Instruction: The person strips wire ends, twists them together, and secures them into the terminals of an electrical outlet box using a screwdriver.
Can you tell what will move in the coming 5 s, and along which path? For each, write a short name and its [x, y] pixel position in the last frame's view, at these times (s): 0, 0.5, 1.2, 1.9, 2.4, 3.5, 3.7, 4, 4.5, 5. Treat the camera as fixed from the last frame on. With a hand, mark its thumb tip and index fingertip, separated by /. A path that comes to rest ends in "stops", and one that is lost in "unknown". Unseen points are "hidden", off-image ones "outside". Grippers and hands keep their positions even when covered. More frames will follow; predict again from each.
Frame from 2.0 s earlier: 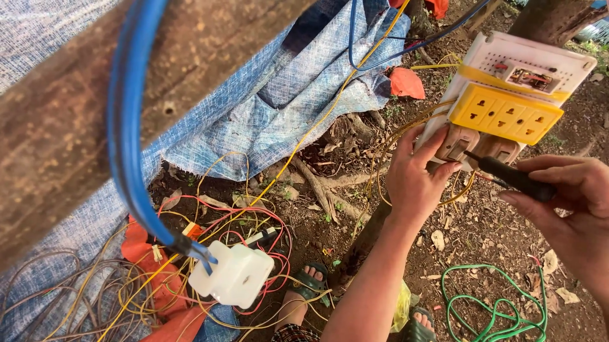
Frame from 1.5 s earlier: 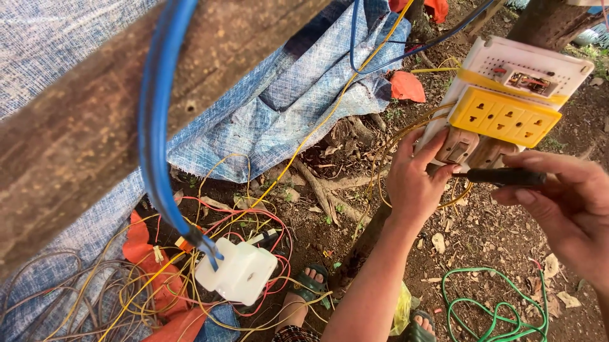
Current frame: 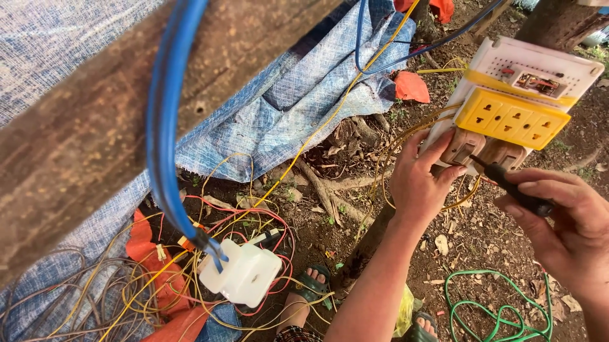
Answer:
black-handled screwdriver: [510, 185] [510, 185] [498, 177] [494, 177] [489, 176] [571, 211] [561, 210] [532, 208] [555, 206] [552, 206]
left hand: [460, 167]/[451, 135] [462, 168]/[451, 135] [460, 167]/[450, 135] [463, 167]/[449, 135] [459, 166]/[448, 136] [491, 170]/[447, 130] [506, 183]/[470, 144] [489, 176]/[476, 146] [482, 175]/[475, 148] [492, 169]/[458, 135]
right hand: [511, 214]/[532, 190] [515, 211]/[533, 191] [502, 200]/[539, 179] [496, 201]/[500, 186] [490, 195]/[501, 183] [568, 227]/[602, 226] [557, 223]/[591, 225] [526, 221]/[550, 219] [549, 227]/[574, 224] [548, 224]/[572, 221]

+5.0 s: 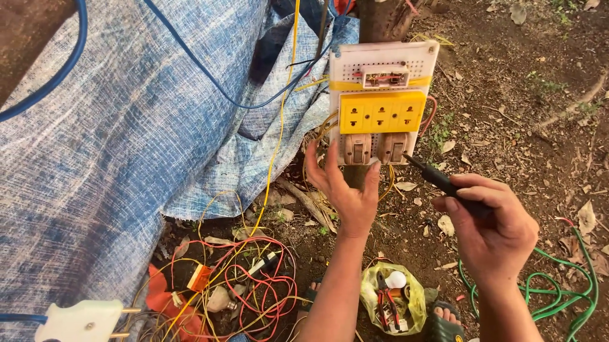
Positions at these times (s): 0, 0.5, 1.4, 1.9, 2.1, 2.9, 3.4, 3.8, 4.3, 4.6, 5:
black-handled screwdriver: [445, 184] [443, 183] [435, 191] [435, 194] [432, 194] [434, 192] [429, 192] stops
left hand: [380, 163]/[337, 141] [427, 198]/[422, 200] [421, 182]/[437, 177] [423, 186]/[432, 183] [416, 183]/[429, 182] [420, 184]/[430, 181] [417, 186]/[423, 183] [414, 182]/[424, 181] [414, 184]/[431, 177] [410, 179]/[428, 176] [409, 182]/[426, 179]
right hand: [447, 203]/[463, 196] [445, 199]/[462, 193] [437, 205]/[462, 199] [448, 211]/[459, 203] [436, 211]/[461, 210] [442, 205]/[464, 210] [444, 205]/[461, 207] [438, 205]/[457, 205] [432, 201]/[459, 210] [440, 214]/[455, 206] [439, 221]/[459, 211]

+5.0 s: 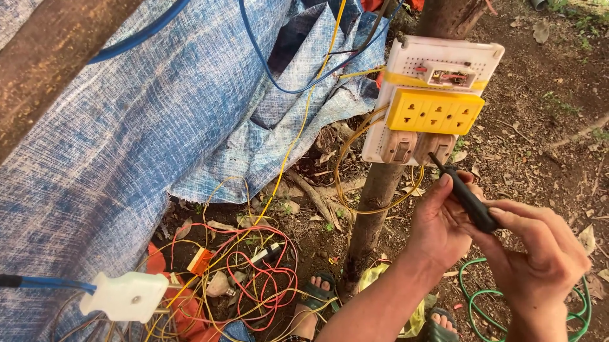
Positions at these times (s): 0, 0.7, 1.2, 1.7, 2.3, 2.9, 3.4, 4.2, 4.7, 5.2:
black-handled screwdriver: [462, 193] [461, 192] [463, 193] [463, 194] [453, 192] stops
left hand: [450, 181]/[465, 180] [450, 181]/[465, 180] [451, 181]/[465, 180] [449, 182]/[464, 179] [440, 177]/[451, 180] [442, 176]/[453, 176] [437, 172]/[450, 168] [437, 169]/[442, 159] [440, 171]/[442, 159] [441, 176]/[443, 159]
right hand: [472, 224]/[496, 215] [475, 220]/[494, 209] [478, 224]/[495, 209] [476, 225]/[492, 212] [474, 214]/[492, 211] [469, 216]/[492, 214] [469, 215]/[485, 209] [465, 222]/[486, 209] [474, 223]/[484, 211] [467, 216]/[489, 210]

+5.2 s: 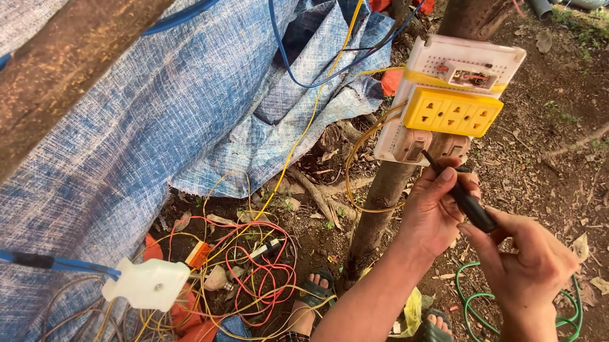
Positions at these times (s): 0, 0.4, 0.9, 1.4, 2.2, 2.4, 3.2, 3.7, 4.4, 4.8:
black-handled screwdriver: [459, 193] [457, 194] [456, 194] [457, 193] [464, 199] [460, 197] [434, 178] [435, 176] [423, 177] [416, 170]
left hand: [453, 177]/[455, 161] [450, 177]/[453, 162] [448, 178]/[451, 163] [449, 179]/[454, 163] [414, 163]/[397, 131] [417, 160]/[397, 130] [414, 160]/[397, 128] [420, 160]/[398, 136] [432, 175]/[422, 171] [429, 178]/[416, 166]
right hand: [474, 219]/[497, 213] [460, 227]/[489, 211] [462, 234]/[484, 208] [474, 219]/[489, 211] [495, 214]/[508, 209] [485, 211]/[500, 205] [440, 193]/[464, 185] [439, 200]/[464, 189] [428, 209]/[434, 194] [420, 208]/[417, 190]

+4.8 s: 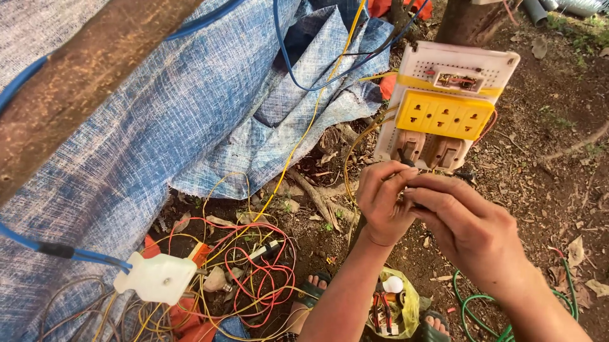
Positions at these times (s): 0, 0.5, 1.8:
black-handled screwdriver: [415, 174] [420, 176] [527, 185]
left hand: [428, 183]/[415, 171] [415, 165]/[389, 139] [420, 164]/[391, 136]
right hand: [418, 212]/[415, 194] [431, 205]/[431, 188] [525, 205]/[561, 184]

